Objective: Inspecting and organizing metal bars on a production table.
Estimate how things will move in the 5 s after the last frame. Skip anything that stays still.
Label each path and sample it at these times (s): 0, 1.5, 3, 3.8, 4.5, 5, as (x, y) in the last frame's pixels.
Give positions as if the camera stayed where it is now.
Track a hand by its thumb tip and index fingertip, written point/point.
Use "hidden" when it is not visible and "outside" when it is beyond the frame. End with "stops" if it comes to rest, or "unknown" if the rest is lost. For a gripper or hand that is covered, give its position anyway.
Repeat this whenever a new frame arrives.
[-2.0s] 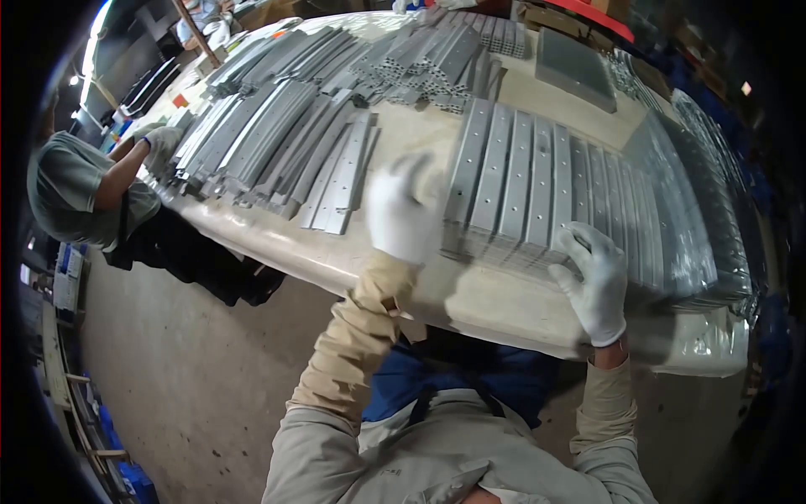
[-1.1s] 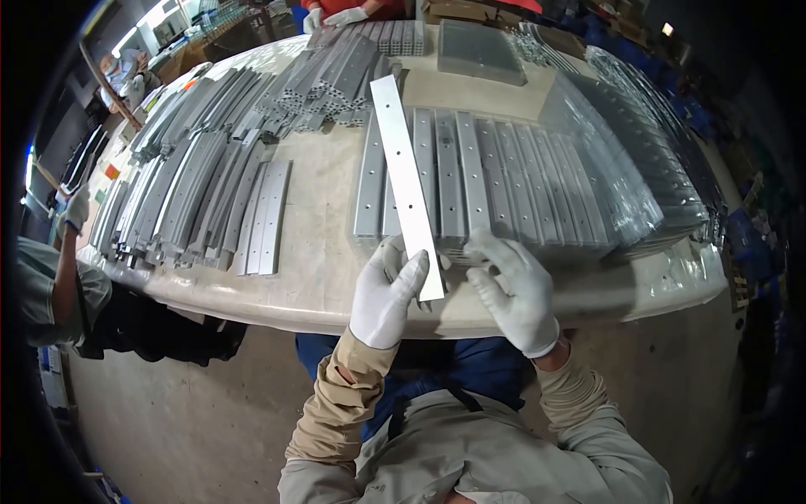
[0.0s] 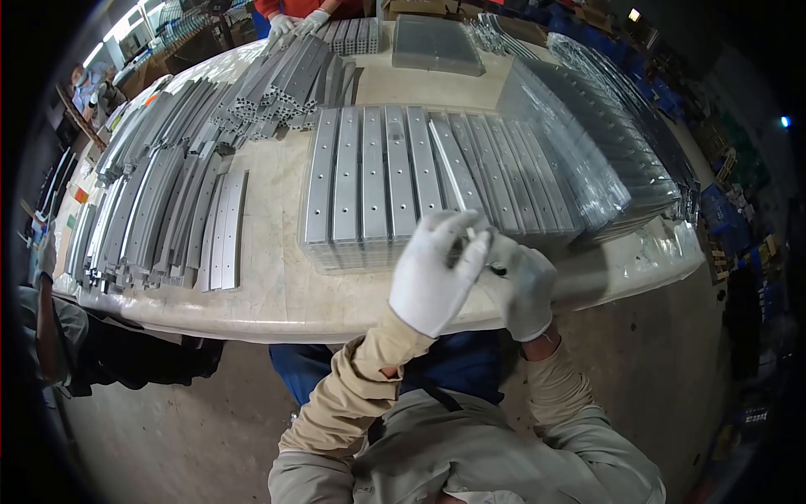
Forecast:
silver metal bar with holes: (233, 229) (243, 223) (315, 319) (291, 305) (313, 334) (320, 321)
silver metal bar with holes: (220, 231) (231, 228) (296, 320) (267, 316) (293, 337) (305, 329)
silver metal bar with holes: (209, 232) (218, 232) (270, 326) (241, 333) (272, 342) (285, 339)
left hand: (481, 240)/(465, 208) (262, 251)/(223, 246) (310, 354)/(317, 358) (315, 379)/(317, 375) (318, 381)/(328, 386) (349, 381)/(344, 367)
right hand: (476, 265)/(492, 232) (458, 247)/(470, 205) (322, 367)/(321, 372) (322, 399)/(319, 382) (324, 393)/(331, 399) (356, 388)/(348, 370)

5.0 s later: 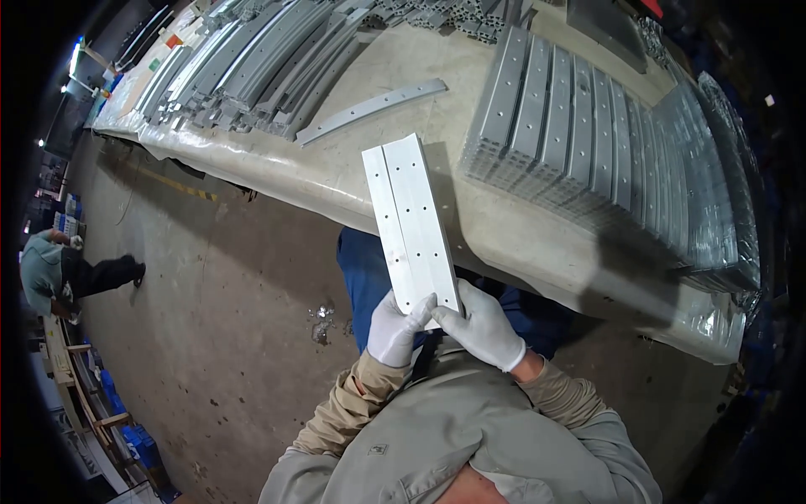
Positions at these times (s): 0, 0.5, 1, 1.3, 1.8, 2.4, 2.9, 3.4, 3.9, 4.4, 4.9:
silver metal bar with holes: (424, 227) (657, 147) (632, 146) (628, 148) stops
silver metal bar with holes: (405, 229) (404, 176) (435, 186) (435, 179) (457, 184) (690, 187) (649, 153) (646, 157) (644, 164) stops
silver metal bar with holes: (387, 232) (371, 178) (403, 174) (396, 174) (420, 169) (562, 182) (539, 201) (555, 207) (555, 209) (601, 197) (687, 201)
left hand: (428, 301)/(424, 284) (429, 249)/(430, 241) (452, 258)/(448, 247) (458, 257)/(452, 244) (476, 267)/(469, 251) (552, 277)/(551, 271) (517, 272)/(524, 277) (520, 277)/(531, 290) (520, 283)/(535, 289) (585, 291)/(579, 270) (602, 243)/(622, 202)
right hand: (435, 311)/(431, 289) (668, 242)/(682, 207) (624, 184)/(639, 166) (616, 178)/(642, 159) (615, 189)/(652, 164) (686, 231)/(671, 221) (654, 189)/(657, 180) (642, 182)/(648, 174) (648, 166)/(672, 135) (652, 224)/(663, 193) (697, 217)/(682, 188)

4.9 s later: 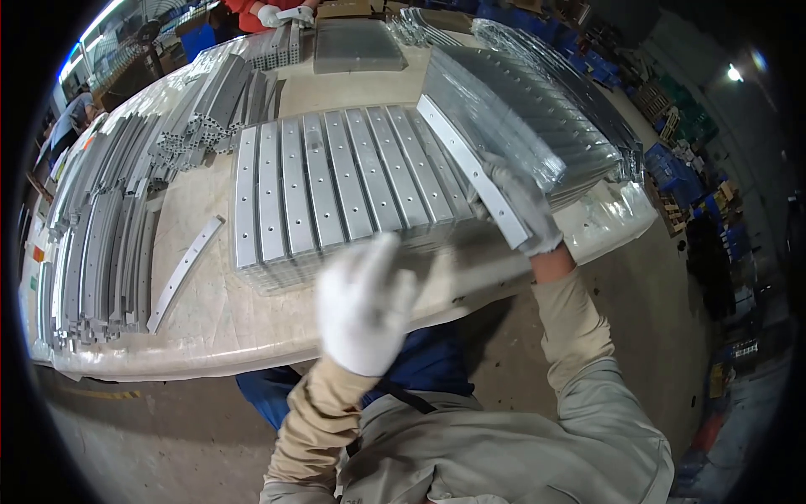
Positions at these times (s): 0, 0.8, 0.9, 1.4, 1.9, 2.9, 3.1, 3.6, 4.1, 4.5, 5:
silver metal bar with holes: (475, 170) (446, 157) stops
silver metal bar with holes: (184, 270) (184, 270) (184, 270) (184, 270) (195, 254) (461, 147) (466, 152) stops
silver metal bar with holes: hidden hidden hidden hidden hidden hidden hidden hidden hidden (180, 222) (214, 216)
small bunch of silver metal bars: hidden hidden hidden hidden hidden hidden hidden (139, 265) (127, 250) (155, 262) (173, 249)
left hand: (399, 276)/(387, 233) (244, 248)/(239, 225) (243, 249)/(238, 226) (222, 254)/(221, 235) (189, 286)/(180, 283) (241, 221)/(217, 198) (251, 235)/(235, 214) (214, 250)/(185, 231) (135, 273)/(112, 262) (194, 261)/(169, 256) (217, 249)/(203, 232)
right hand: (498, 173)/(472, 157) (446, 148)/(452, 139) (446, 153)/(452, 144) (443, 156)/(441, 146) (457, 159)/(455, 134) (482, 171)/(486, 154) (471, 174)/(478, 159) (492, 174)/(492, 165) (495, 177)/(492, 167) (491, 180)/(488, 167) (497, 177)/(494, 162)

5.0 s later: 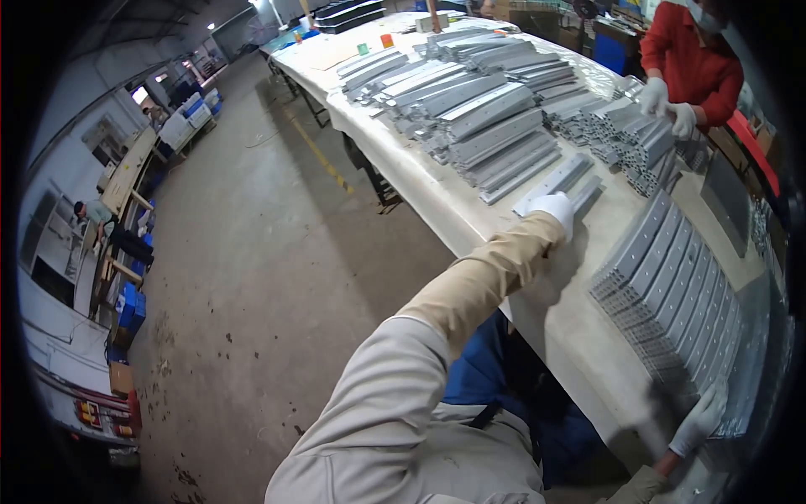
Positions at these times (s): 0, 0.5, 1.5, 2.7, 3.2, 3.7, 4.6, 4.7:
silver metal bar with holes: (582, 197) (580, 237) (733, 362) (731, 368) stops
silver metal bar with holes: hidden hidden (658, 292) (582, 186) (577, 210) (572, 221) stops
left hand: (565, 217)/(565, 195) (578, 241)/(585, 258) (623, 300)/(619, 310) (554, 210)/(549, 200) (540, 224)/(541, 203) (536, 253)/(542, 232) (558, 277)/(564, 262) (559, 277)/(564, 262)
right hand: (717, 386)/(725, 374) (601, 366)/(651, 329) (717, 394)/(733, 382) (710, 394)/(725, 382) (736, 436)/(746, 425) (738, 438)/(747, 424) (746, 396)/(754, 401) (747, 396)/(755, 403)

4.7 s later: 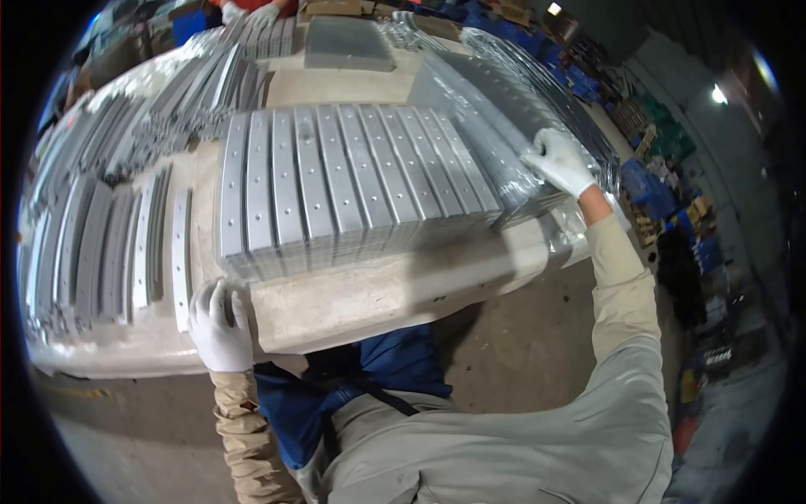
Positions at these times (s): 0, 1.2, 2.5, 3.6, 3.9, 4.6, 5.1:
clear ribbed plastic trays: (501, 111) (498, 104) (509, 120) (537, 121) (529, 126) (533, 120) (542, 120)
left hand: (233, 296)/(223, 281) (240, 302)/(229, 286) (543, 154)/(492, 151) (544, 165)/(520, 146) (546, 182)/(534, 164) (557, 191)/(552, 176) (566, 187)/(560, 172)
right hand: (525, 154)/(540, 149) (541, 136)/(552, 133) (584, 157)/(572, 153) (599, 168)/(605, 158) (606, 170)/(602, 174) (604, 176)/(612, 178) (606, 173)/(606, 182)

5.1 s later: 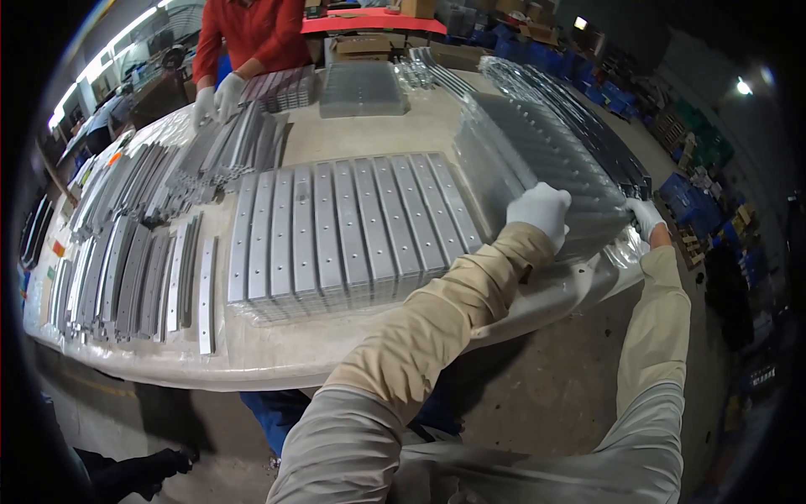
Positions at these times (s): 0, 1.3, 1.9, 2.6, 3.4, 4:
clear ribbed plastic trays: (548, 151) (551, 151) (532, 154) (506, 168) (500, 154) (496, 151)
left hand: (567, 226)/(560, 210) (542, 224)/(533, 212) (536, 263)/(520, 254) (542, 226)/(538, 177) (541, 231)/(544, 177) (542, 230)/(531, 168)
right hand: (625, 199)/(627, 209) (634, 195)/(632, 194) (615, 165)/(611, 138) (555, 213)/(558, 194) (505, 120)/(511, 137) (508, 121)/(507, 140)

